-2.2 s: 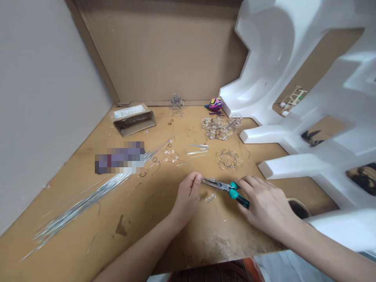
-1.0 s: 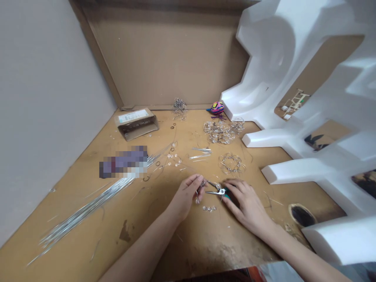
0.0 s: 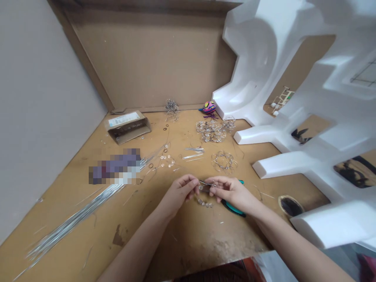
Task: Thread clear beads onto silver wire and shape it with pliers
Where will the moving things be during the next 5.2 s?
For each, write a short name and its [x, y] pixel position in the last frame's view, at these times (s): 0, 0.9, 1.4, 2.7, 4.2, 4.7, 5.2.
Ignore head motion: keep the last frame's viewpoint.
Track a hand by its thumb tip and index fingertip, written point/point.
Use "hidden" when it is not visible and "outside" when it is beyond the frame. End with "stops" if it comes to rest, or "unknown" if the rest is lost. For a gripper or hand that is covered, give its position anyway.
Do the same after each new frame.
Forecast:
silver wire loop with clear beads: [204, 195] [205, 196] [206, 196] [206, 195] [203, 192] [204, 192] [198, 188]
left hand: [198, 180]/[199, 187] [196, 177]/[196, 184] [203, 183]/[201, 190] [202, 182]/[202, 183] [199, 180]/[197, 184] [199, 180]/[198, 179] [189, 173]/[191, 179]
right hand: [210, 190]/[205, 184] [220, 184]/[213, 184] [215, 186]/[212, 190] [214, 187]/[208, 188] [207, 180]/[201, 183] [206, 180]/[201, 185] [205, 193]/[202, 188]

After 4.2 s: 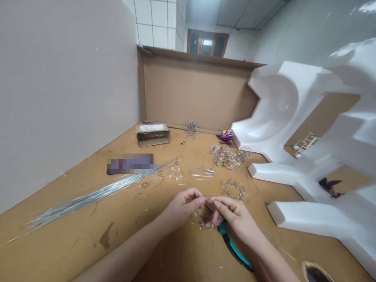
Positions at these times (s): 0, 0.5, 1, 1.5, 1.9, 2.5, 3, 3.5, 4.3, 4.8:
silver wire loop with clear beads: [206, 215] [208, 215] [203, 208] [205, 217] [202, 219] [205, 240] stops
short silver wire piece: hidden hidden hidden hidden hidden hidden [206, 174] [206, 191] [208, 198] [208, 202]
left hand: [206, 199]/[202, 203] [206, 198]/[204, 198] [196, 188]/[197, 196] [202, 202]/[201, 210] [203, 206]/[202, 213] [204, 209]/[207, 209] [195, 189]/[201, 186] [207, 193]/[205, 196] [209, 198]/[204, 198] [211, 202]/[207, 200]
right hand: [214, 201]/[206, 203] [213, 201]/[205, 206] [208, 215]/[206, 211] [210, 204]/[206, 212] [210, 208]/[205, 219] [211, 180]/[212, 181] [212, 183]/[209, 181] [210, 197]/[208, 197] [211, 201]/[211, 203] [209, 206]/[208, 207]

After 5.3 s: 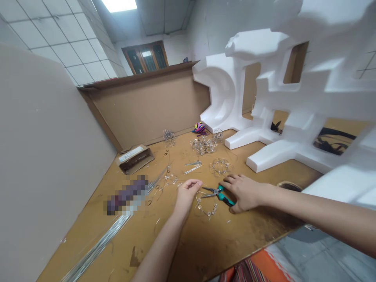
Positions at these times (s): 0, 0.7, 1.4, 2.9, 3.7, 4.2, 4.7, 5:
teal-handled needle-nose pliers: [222, 186] [227, 177] [225, 174] [232, 172] [222, 183] [221, 184] [228, 187] [228, 189]
short silver wire piece: [201, 184] [201, 182] [203, 184] [206, 183] [201, 193] [201, 193] [206, 196] [205, 194]
left hand: [203, 182]/[201, 183] [199, 182]/[197, 185] [201, 184]/[196, 188] [206, 188]/[202, 194] [202, 186]/[197, 192] [203, 188]/[198, 193] [206, 190]/[204, 197] [202, 185]/[200, 191]

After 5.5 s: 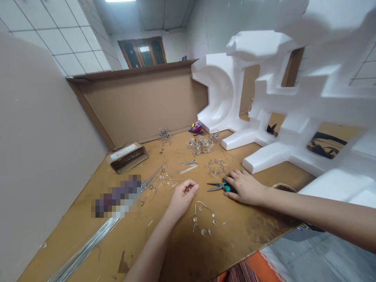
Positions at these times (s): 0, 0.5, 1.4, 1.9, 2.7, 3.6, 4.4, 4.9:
teal-handled needle-nose pliers: [226, 186] [233, 182] stops
silver wire loop with clear beads: [204, 219] [204, 219] [201, 210] [200, 209] [197, 202] [198, 193] stops
left hand: [199, 185]/[197, 192] [200, 190]/[199, 195] [197, 195]/[196, 200] [197, 193]/[195, 199] [195, 191]/[196, 194] [187, 185]/[189, 188] [190, 189]/[194, 187] [191, 190]/[197, 188]
right hand: [225, 193]/[225, 182] [204, 189]/[204, 192] [204, 188]/[205, 191] [205, 191]/[204, 196] [200, 190]/[198, 189] [202, 187]/[202, 189] stops

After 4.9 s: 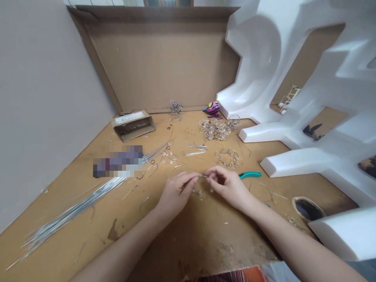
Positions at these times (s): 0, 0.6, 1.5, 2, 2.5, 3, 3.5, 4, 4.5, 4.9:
teal-handled needle-nose pliers: [240, 179] [240, 179] [240, 179] [236, 186] [239, 186] [238, 192] [237, 194] [237, 194] [238, 194] [236, 196]
silver wire loop with clear beads: [203, 186] [201, 189] [197, 192] [197, 201] [193, 203] stops
left hand: [197, 179]/[203, 178] [194, 174]/[198, 179] [191, 171]/[197, 178] [192, 173]/[197, 181] [190, 172]/[194, 181] [193, 175]/[197, 187] stops
right hand: [208, 180]/[206, 179] [208, 182]/[203, 182] [206, 187]/[200, 183] [248, 198]/[235, 175] [250, 191]/[243, 186] [249, 199]/[244, 195] [248, 198]/[244, 196] [248, 199]/[243, 196] [249, 200]/[243, 199] [249, 201]/[245, 202]

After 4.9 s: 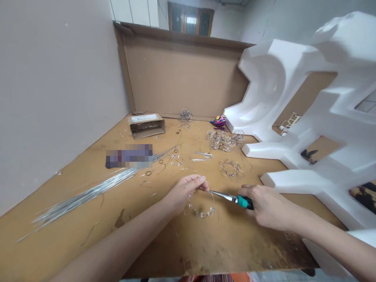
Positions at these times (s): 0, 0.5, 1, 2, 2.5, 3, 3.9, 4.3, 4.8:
teal-handled needle-nose pliers: [240, 201] [247, 196] [247, 199] [237, 199] [235, 198] [237, 194] [240, 192] stops
silver wire loop with clear beads: [201, 203] [208, 188] [208, 189] [208, 189] [210, 196] [211, 197] [211, 198] [209, 198] [209, 195]
left hand: [205, 177]/[208, 188] [204, 174]/[210, 175] [206, 178]/[207, 185] [205, 180]/[207, 186] [209, 182]/[208, 190] [211, 183]/[209, 192] [212, 186]/[213, 193] [207, 181]/[207, 192] [206, 181]/[208, 191]
right hand: [250, 207]/[247, 208] [256, 206]/[254, 205] [255, 208]/[251, 206] [245, 208]/[243, 205] [241, 204]/[241, 202] [242, 197]/[243, 196] [248, 191]/[248, 196] [249, 192]/[250, 195] [250, 200]/[249, 200]

